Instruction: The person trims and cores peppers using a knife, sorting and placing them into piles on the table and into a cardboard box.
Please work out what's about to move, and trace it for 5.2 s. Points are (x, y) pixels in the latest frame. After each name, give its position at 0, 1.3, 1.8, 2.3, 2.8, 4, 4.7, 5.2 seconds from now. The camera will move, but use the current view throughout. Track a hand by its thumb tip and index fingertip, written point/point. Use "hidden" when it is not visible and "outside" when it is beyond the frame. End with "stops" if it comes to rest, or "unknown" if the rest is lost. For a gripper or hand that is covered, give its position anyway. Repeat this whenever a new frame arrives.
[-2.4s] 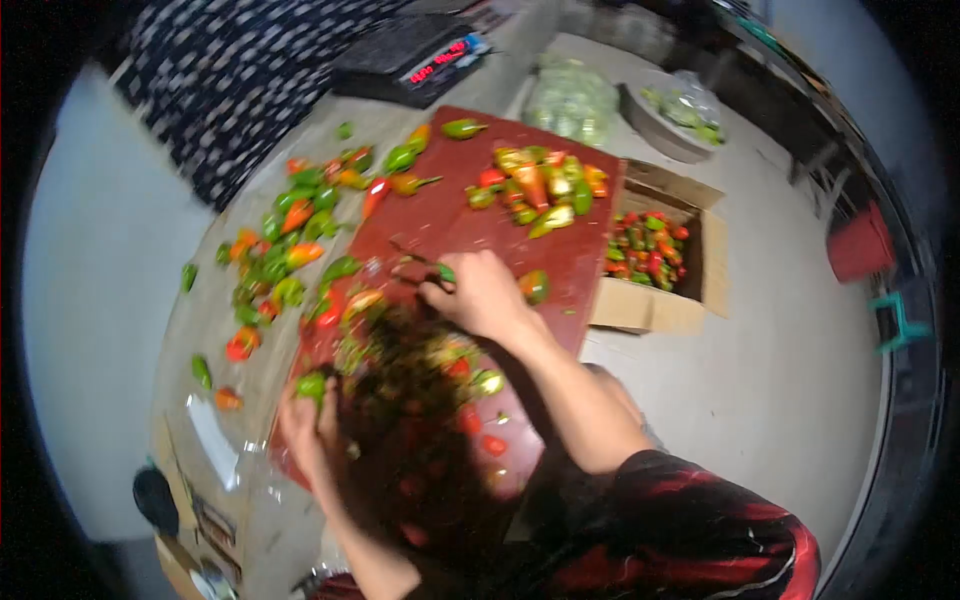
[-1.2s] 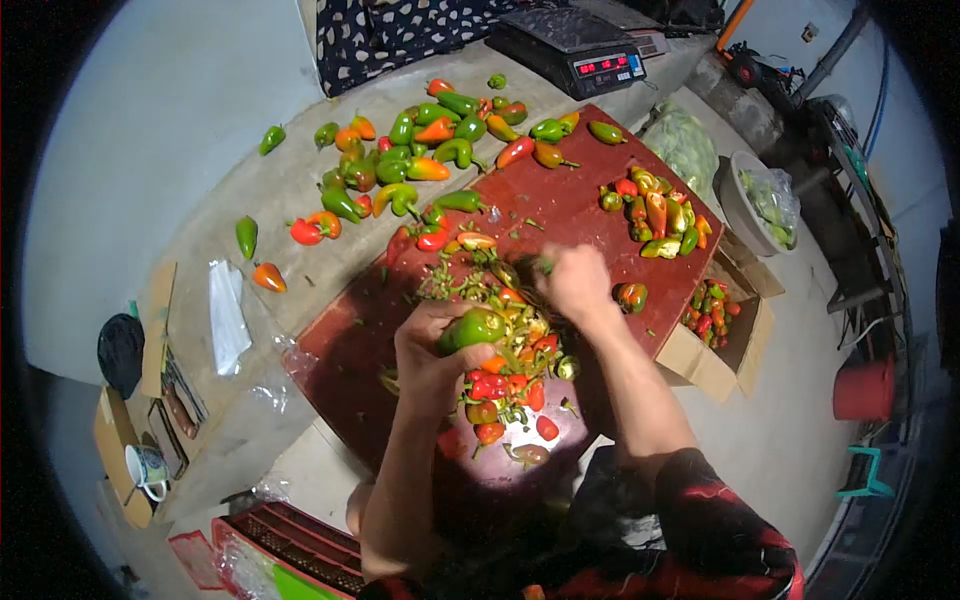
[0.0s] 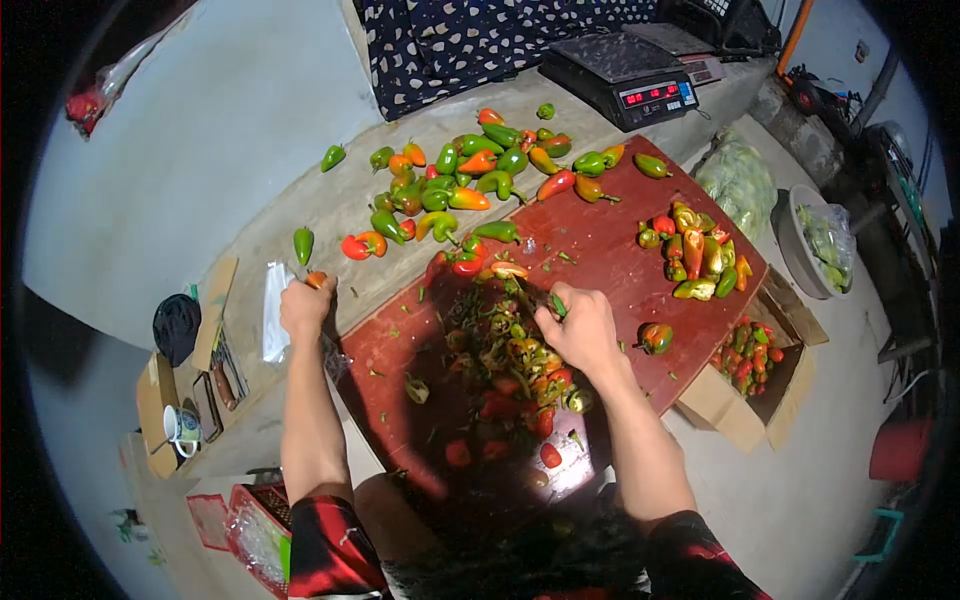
green-handled knife: (543, 297) (509, 344) (555, 298) (550, 304) (504, 349) (731, 267) (658, 264) (526, 331)
plump green pepper: hidden (461, 361) (465, 366) (447, 358) (486, 356) hidden hidden hidden
small orange pepper: (315, 279) (482, 339) (495, 352) (472, 336) (487, 331) hidden hidden hidden
short red pepper: (354, 247) (354, 247) (354, 247) (354, 247) (354, 247) (343, 252) (354, 289) (488, 340)
left hand: (331, 281)/(305, 291) (499, 361)/(488, 333) (505, 376)/(497, 341) (486, 357)/(474, 316) (487, 347)/(493, 323) (362, 250)/(346, 242) (355, 287)/(339, 281) (469, 331)/(479, 323)
right hand: (541, 309)/(557, 306) (515, 346)/(525, 341) (560, 302)/(569, 303) (534, 314)/(554, 317) (485, 378)/(483, 310) (720, 271)/(735, 262) (641, 270)/(654, 256) (483, 362)/(483, 324)

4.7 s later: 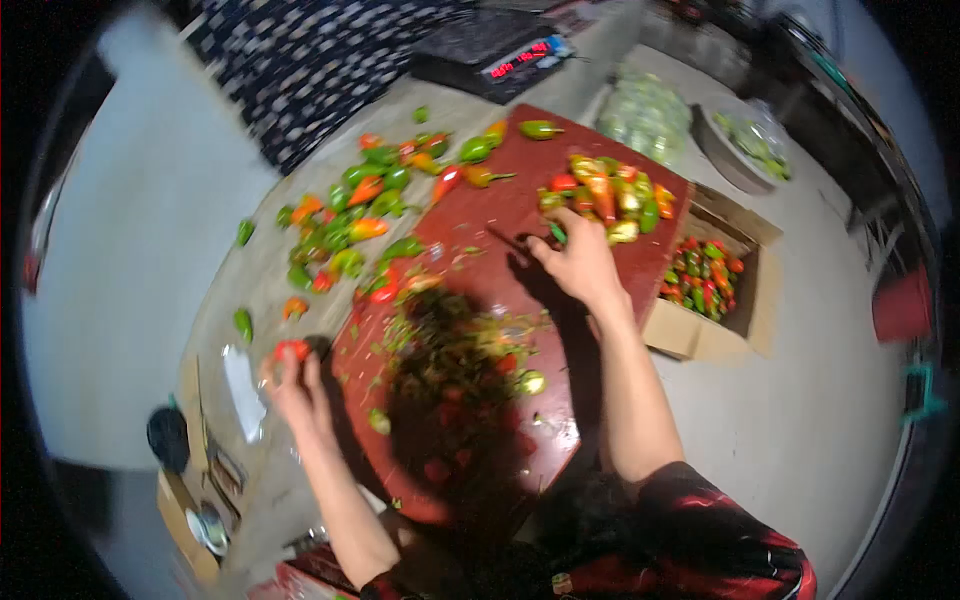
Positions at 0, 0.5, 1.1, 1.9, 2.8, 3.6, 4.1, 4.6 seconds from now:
green-handled knife: (552, 228) (435, 341) (446, 339) (455, 321) stops
short red pepper: (291, 351) (404, 362) (411, 369) (416, 357) stops
left hand: (287, 351)/(275, 349) (390, 358)/(398, 347) (392, 362)/(413, 348) (427, 371)/(432, 350) stops
right hand: (535, 241)/(547, 221) (409, 383)/(398, 347) (408, 382)/(407, 355) (418, 362)/(428, 349) stops

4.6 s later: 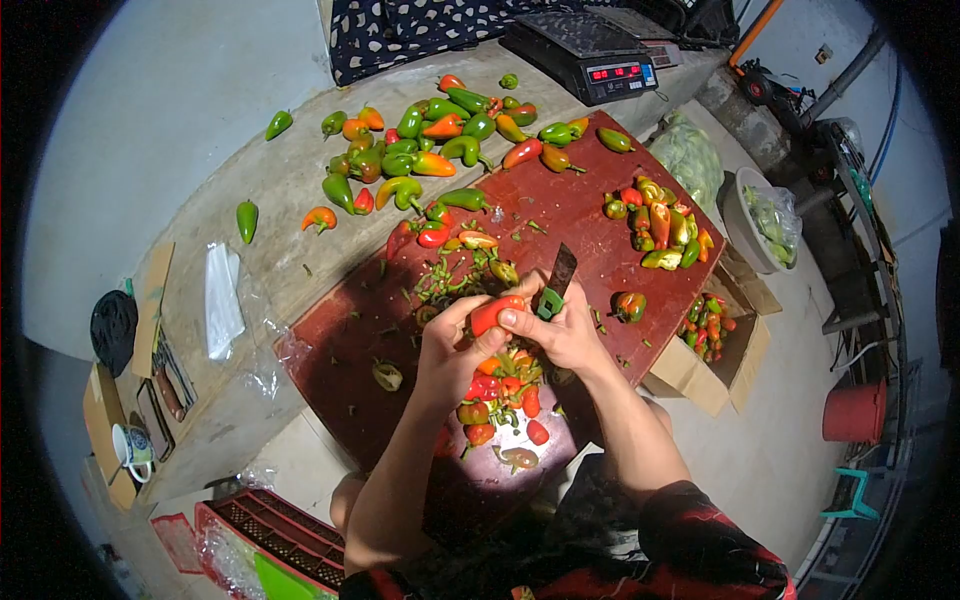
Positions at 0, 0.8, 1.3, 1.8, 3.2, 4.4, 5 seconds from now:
green-handled knife: (555, 289) (497, 314) (554, 249) (520, 288) (537, 259) (666, 191) (526, 131)
short red pepper: (497, 313) (477, 295) (460, 302) (459, 296) (471, 316) (440, 441) (440, 441)
left hand: (504, 328)/(500, 303) (482, 319)/(471, 288) (436, 319)/(456, 285) (469, 320)/(439, 283) (479, 339)/(466, 300) (478, 326)/(459, 287) (469, 324)/(452, 286)
right hand: (501, 314)/(510, 309) (502, 312)/(515, 313) (554, 261)/(566, 260) (516, 301)/(532, 293) (534, 267)/(548, 268) (658, 200)/(679, 193) (548, 146)/(536, 132)

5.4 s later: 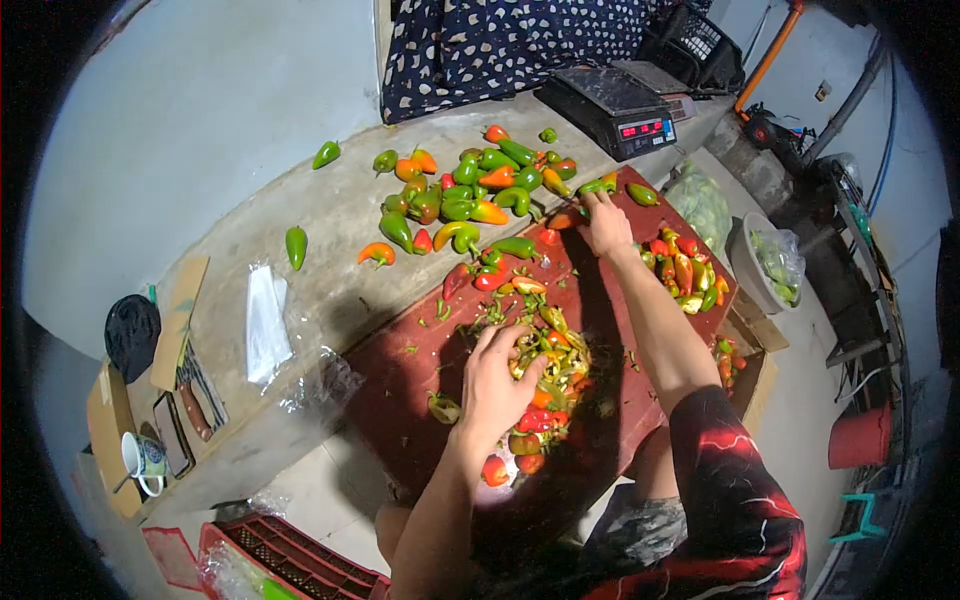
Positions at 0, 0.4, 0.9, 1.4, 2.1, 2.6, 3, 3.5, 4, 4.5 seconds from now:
green-handled knife: (581, 202) (567, 310) (555, 340) (539, 362) (593, 310) (607, 305) (622, 299) (793, 327) (630, 229) (588, 238)
long red pepper: (564, 219) (532, 335) (507, 345) (526, 349) (525, 355) (552, 326) (584, 322) (777, 333) hidden hidden
orange-green pepper: (598, 217) (598, 217) (598, 217) (598, 217) (598, 217) (598, 217) (598, 217) (598, 217) (598, 217) (560, 239)
left hand: (536, 358)/(524, 329) (538, 342)/(520, 308) (485, 316)/(510, 330) (507, 331)/(523, 362) (500, 335)/(520, 348) (527, 345)/(519, 319) (524, 356)/(523, 347) (518, 340)/(521, 339) (525, 348)/(521, 361) (515, 333)/(517, 325)
right hand: (588, 227)/(587, 203) (542, 346)/(547, 317) (553, 350)/(566, 342) (561, 350)/(567, 354) (563, 329)/(593, 337) (570, 343)/(569, 306) (591, 332)/(599, 305) (767, 334)/(771, 334) (619, 236)/(628, 234) (584, 251)/(583, 220)

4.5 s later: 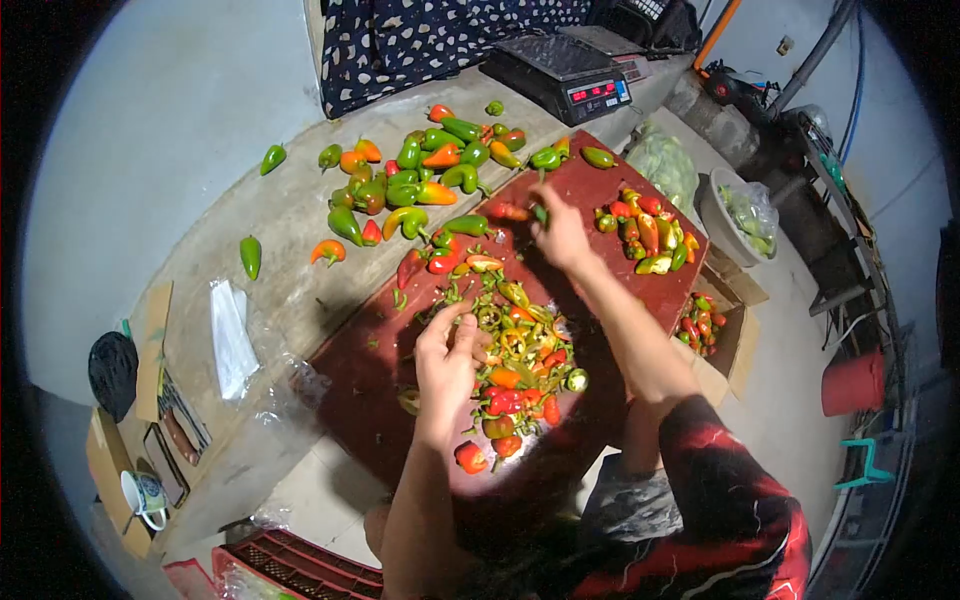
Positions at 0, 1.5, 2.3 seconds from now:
green-handled knife: (540, 207) (554, 258) (575, 258)
orange-green pepper: (510, 211) (481, 354) hidden
left hand: (467, 315)/(471, 306) (453, 321)/(467, 349) (400, 238)/(414, 198)
right hand: (537, 221)/(532, 189) (566, 267)/(568, 267) (578, 272)/(580, 268)

